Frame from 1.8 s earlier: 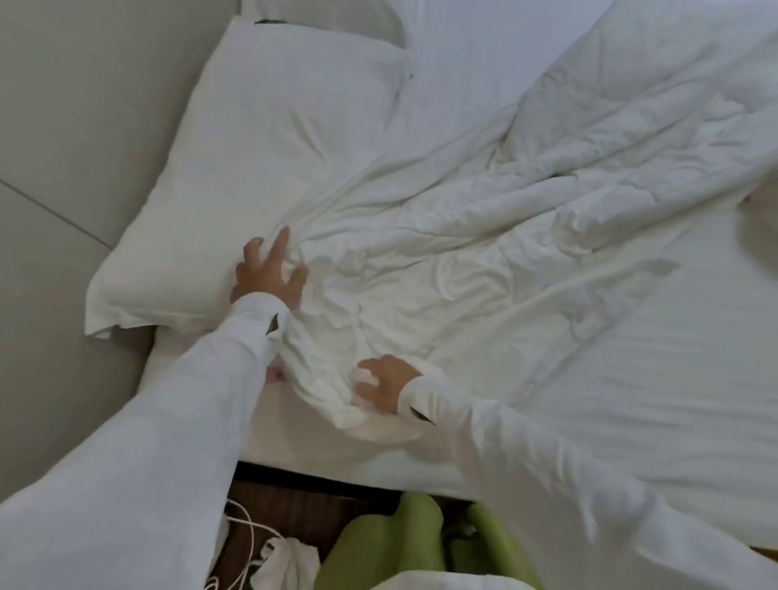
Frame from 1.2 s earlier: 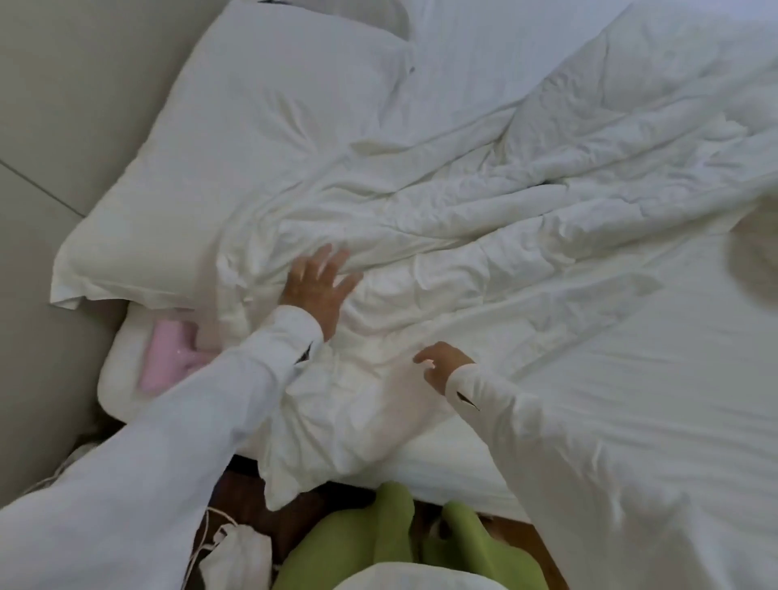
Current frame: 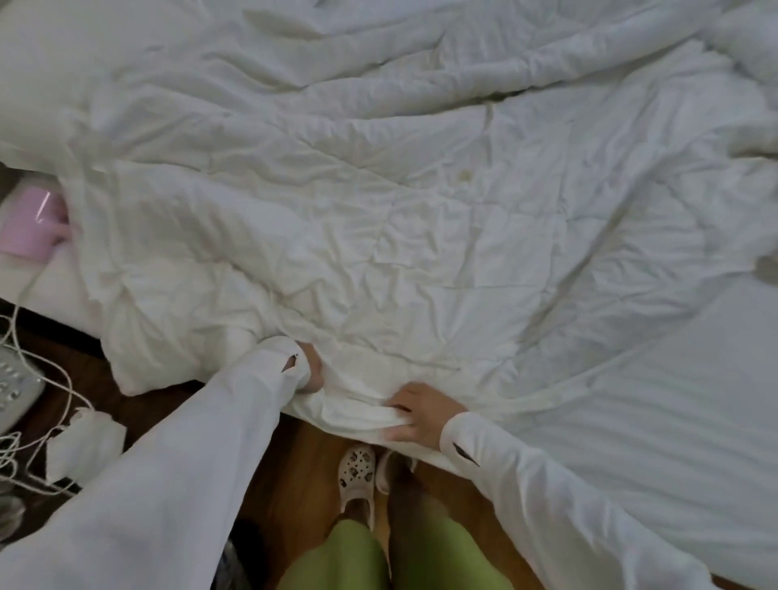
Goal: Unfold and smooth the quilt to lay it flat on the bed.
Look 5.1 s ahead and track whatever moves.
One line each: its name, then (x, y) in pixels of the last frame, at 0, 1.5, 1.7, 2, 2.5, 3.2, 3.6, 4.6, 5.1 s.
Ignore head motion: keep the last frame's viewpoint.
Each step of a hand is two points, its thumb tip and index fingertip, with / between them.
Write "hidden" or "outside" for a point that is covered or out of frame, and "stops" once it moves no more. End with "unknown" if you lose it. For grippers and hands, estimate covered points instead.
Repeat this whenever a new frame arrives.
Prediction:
white quilt: (450, 195) (596, 205) (629, 216) (659, 213) (706, 226) (665, 238) (736, 267) outside outside
right hand: (386, 439)/(388, 405) (637, 468)/(627, 454) (660, 479)/(650, 434) outside/(775, 443) (772, 408)/outside outside outside outside outside

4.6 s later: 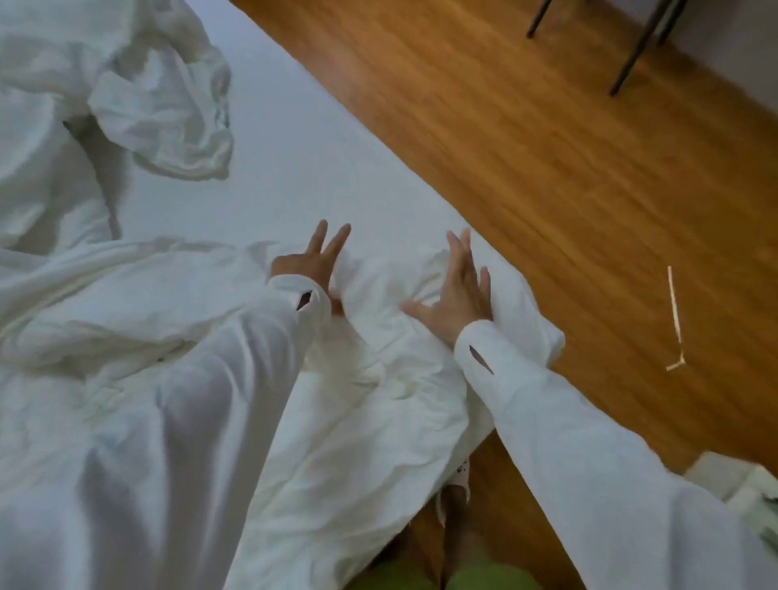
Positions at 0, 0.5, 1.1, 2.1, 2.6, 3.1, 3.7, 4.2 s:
white quilt: (134, 316) (269, 207) (336, 266) (242, 257) (198, 214) (205, 272) (160, 255) (92, 184)
left hand: (339, 311)/(345, 228) (418, 209)/(424, 201) (512, 296)/(491, 253) (413, 175)/(382, 167) (369, 130)/(324, 150) (304, 149)/(246, 165) (326, 163)/(317, 172) (212, 68)/(211, 98)
right hand: (399, 301)/(450, 236) (514, 326)/(534, 339) (508, 349)/(536, 314) (480, 173)/(442, 159) (395, 102)/(363, 113) (251, 103)/(211, 127) (303, 95)/(289, 111) (273, 34)/(249, 56)

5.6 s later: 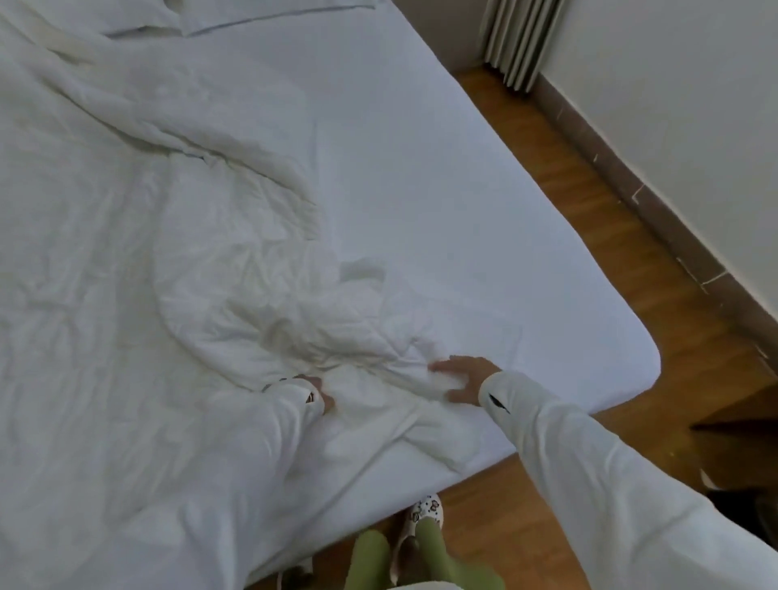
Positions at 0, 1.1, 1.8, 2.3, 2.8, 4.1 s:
white quilt: (158, 280) (299, 255) (372, 361) (379, 374) (467, 245) (557, 273)
left hand: (328, 390)/(315, 372) (444, 391)/(449, 386) (447, 367)/(424, 351) (446, 357)/(441, 353) (612, 299)/(599, 294) (632, 297)/(614, 269)
right hand: (445, 398)/(430, 370) (516, 406)/(518, 372) (483, 392)/(482, 421) (524, 390)/(526, 388) (644, 374)/(645, 365) (675, 354)/(648, 326)

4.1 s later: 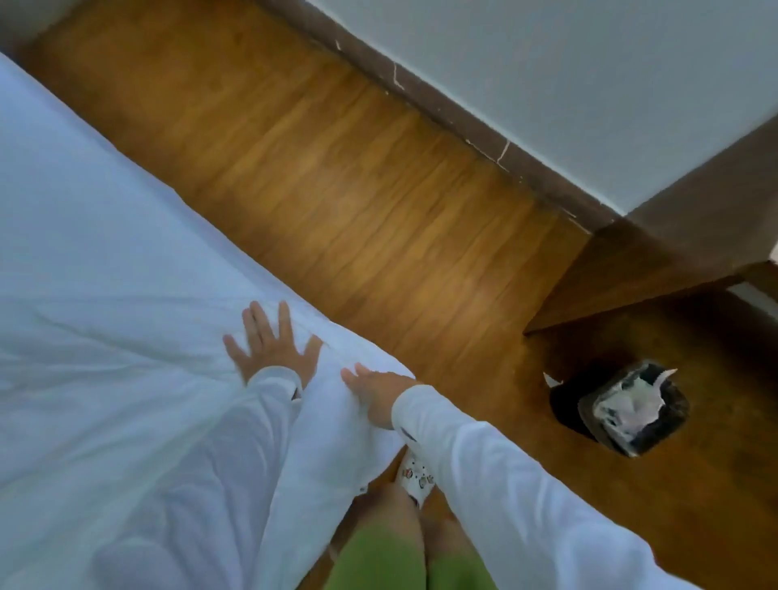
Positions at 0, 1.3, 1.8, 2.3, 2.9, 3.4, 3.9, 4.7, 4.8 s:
white quilt: (122, 420) outside outside outside outside outside outside outside outside
left hand: (314, 333)/(279, 300) (193, 282)/(140, 302) (119, 418)/(92, 413) (62, 395)/(52, 395) (21, 237)/outside (8, 246)/(19, 266) (56, 258)/(29, 301) outside outside
right hand: (375, 402)/(343, 366) (207, 241)/(166, 277) (100, 330)/(41, 382) (44, 336)/outside outside/(15, 279) outside outside outside outside

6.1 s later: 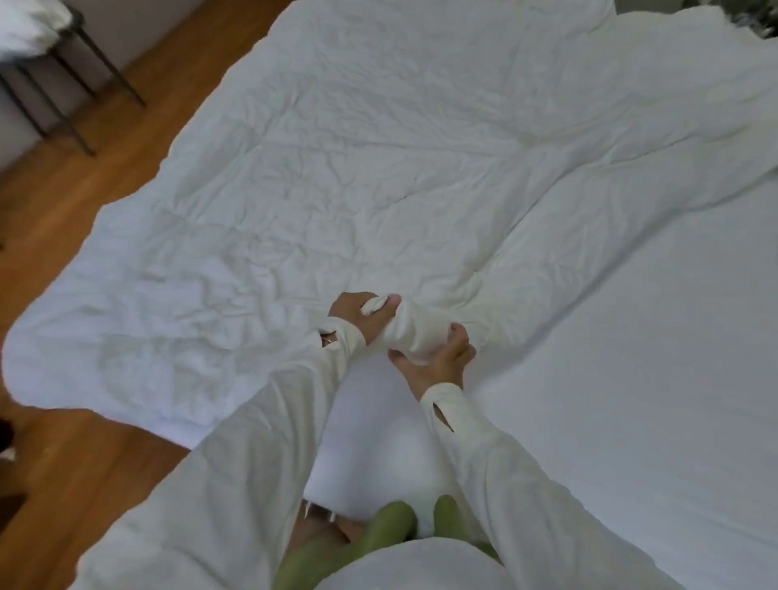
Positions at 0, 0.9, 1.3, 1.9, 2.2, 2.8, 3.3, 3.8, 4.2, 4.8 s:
white quilt: (389, 170) (357, 134) (371, 152) (454, 160) (473, 129) (462, 144) (445, 154) (594, 203) (563, 244) (623, 249)
left hand: (400, 295)/(384, 323) (337, 265)/(340, 267) (417, 379)/(446, 313) (548, 276)/(540, 279) (499, 216)/(492, 221) (568, 340)/(565, 273) (721, 289)/(681, 268) (648, 306)/(625, 284) outside outside
right hand: (386, 357)/(447, 327) (442, 316)/(432, 310) (468, 379)/(487, 378) (488, 349)/(527, 323) (500, 274)/(502, 265) (664, 319)/(667, 291) (655, 348)/(699, 323) outside outside outside

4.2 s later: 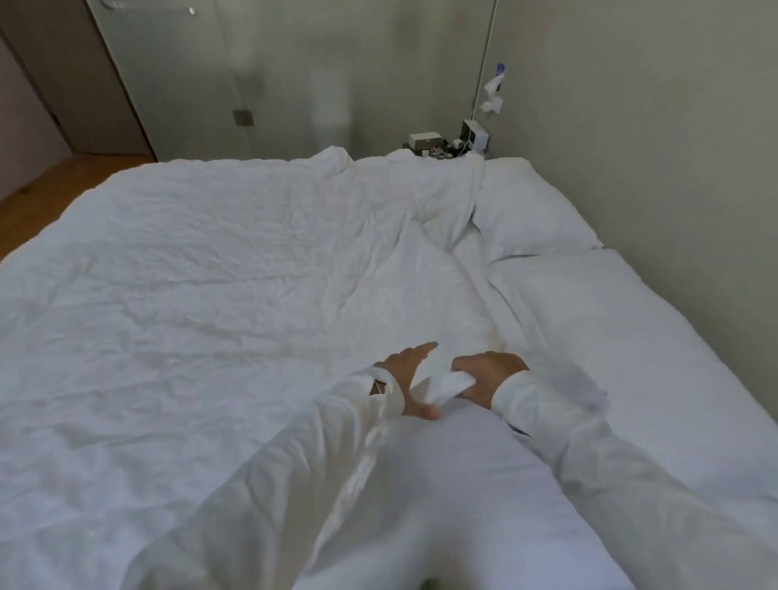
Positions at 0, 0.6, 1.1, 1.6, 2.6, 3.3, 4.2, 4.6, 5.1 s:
white quilt: (231, 304) (302, 297) (368, 312) (450, 323) (524, 296) (565, 328) (486, 292) (462, 227) (445, 219)
left hand: (436, 415)/(432, 349) (436, 365)/(435, 364) (484, 481)/(482, 477) (552, 424)/(539, 427) (593, 385)/(600, 374) (669, 383)/(660, 373) (601, 376)/(613, 360) (546, 283)/(555, 275) (500, 274)/(494, 257)
right hand: (444, 388)/(452, 378) (511, 405)/(512, 386) (623, 541)/(576, 493) (640, 492)/(647, 476) (729, 474)/(719, 476) (720, 507)/(728, 518) (667, 411)/(675, 403) (565, 298)/(584, 295) (536, 291)/(523, 274)

